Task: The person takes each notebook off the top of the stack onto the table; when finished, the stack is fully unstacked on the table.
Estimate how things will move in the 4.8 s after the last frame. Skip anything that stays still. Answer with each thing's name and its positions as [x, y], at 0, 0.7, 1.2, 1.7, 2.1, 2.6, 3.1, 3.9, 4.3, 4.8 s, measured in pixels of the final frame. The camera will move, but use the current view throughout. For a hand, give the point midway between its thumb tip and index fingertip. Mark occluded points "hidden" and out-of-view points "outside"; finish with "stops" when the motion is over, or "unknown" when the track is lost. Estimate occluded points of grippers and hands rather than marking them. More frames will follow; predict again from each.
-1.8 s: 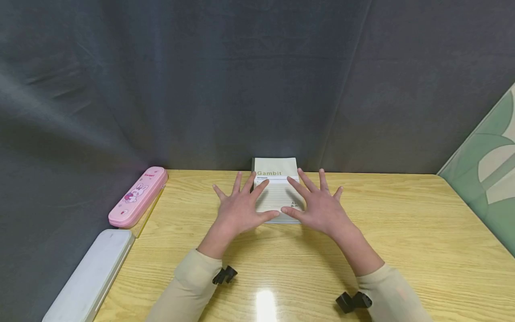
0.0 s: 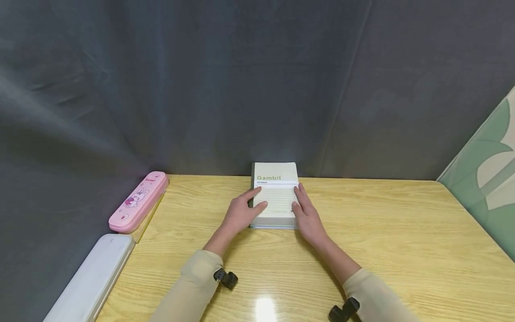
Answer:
beige Gambit notebook: [274, 190] [273, 190] [272, 189] [268, 190] [258, 190] [246, 191] [219, 195] [196, 203] [190, 204] [184, 205]
left hand: [269, 194] [267, 194] [263, 193] [257, 193] [249, 194] [235, 198] [210, 201] [185, 208] [176, 209] [170, 210]

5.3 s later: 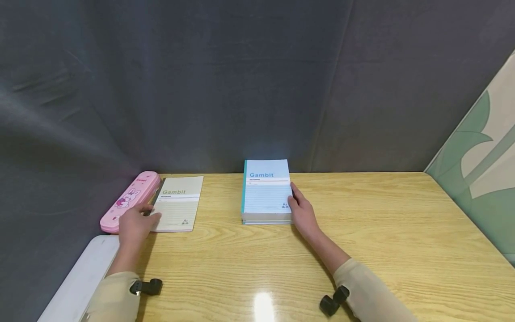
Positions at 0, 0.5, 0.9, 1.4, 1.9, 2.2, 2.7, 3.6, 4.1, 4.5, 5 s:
blue Gambit notebook: [267, 186] [267, 186] [267, 186] [267, 186] [267, 186] [267, 186] [267, 186] [258, 189] [254, 191] [241, 191] [231, 193]
left hand: [161, 212] [176, 203] [203, 203] [219, 202] [237, 200] [249, 197] [254, 195] [244, 195] [240, 196] [227, 198] [216, 200]

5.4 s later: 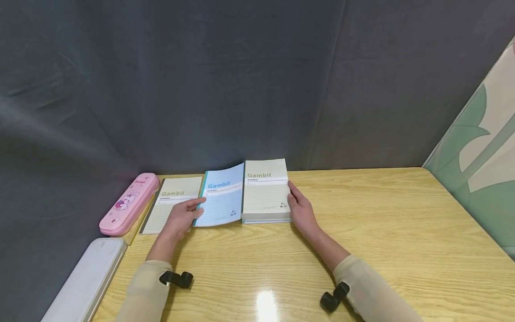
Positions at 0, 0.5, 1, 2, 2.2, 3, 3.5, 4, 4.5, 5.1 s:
beige Gambit notebook: [266, 186] [266, 186] [266, 186] [266, 186] [266, 186] [266, 186] [266, 186] [268, 183] [271, 185] [280, 187]
left hand: [209, 203] [207, 205] [210, 204] [216, 195] [224, 193] [252, 189] stops

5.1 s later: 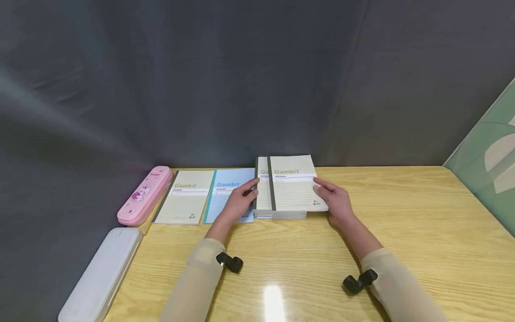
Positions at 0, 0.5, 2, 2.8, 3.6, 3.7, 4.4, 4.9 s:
beige Gambit notebook: [296, 183] [317, 186] [331, 192] [337, 193] stops
beige Gambit notebook: [264, 183] [264, 183] [264, 183] [264, 183] [264, 183] [284, 185] [288, 184] [293, 185]
right hand: [320, 182] [340, 184] [352, 192] [339, 185] [302, 183] [302, 184] [305, 183] [311, 182]

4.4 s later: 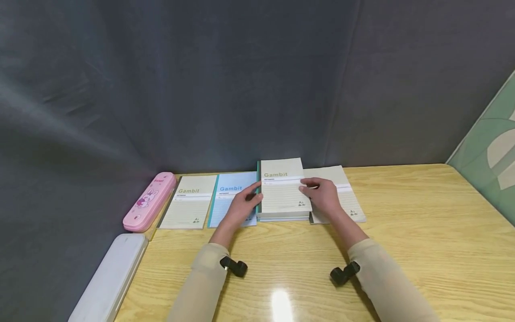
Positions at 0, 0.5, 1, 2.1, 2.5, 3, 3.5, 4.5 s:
beige Gambit notebook: [284, 185] [289, 185] [303, 185] [357, 192] [369, 192] [374, 190] [379, 189] [381, 193]
right hand: [307, 184] [313, 183] [327, 183] [381, 188] [393, 188] [401, 187] [408, 186] [409, 187]

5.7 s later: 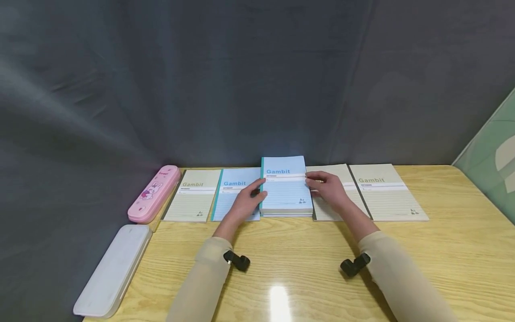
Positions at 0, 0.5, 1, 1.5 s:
blue Gambit notebook: [286, 182] [285, 182] [291, 183] [298, 185]
right hand: [312, 178] [310, 180] [316, 179] [324, 179]

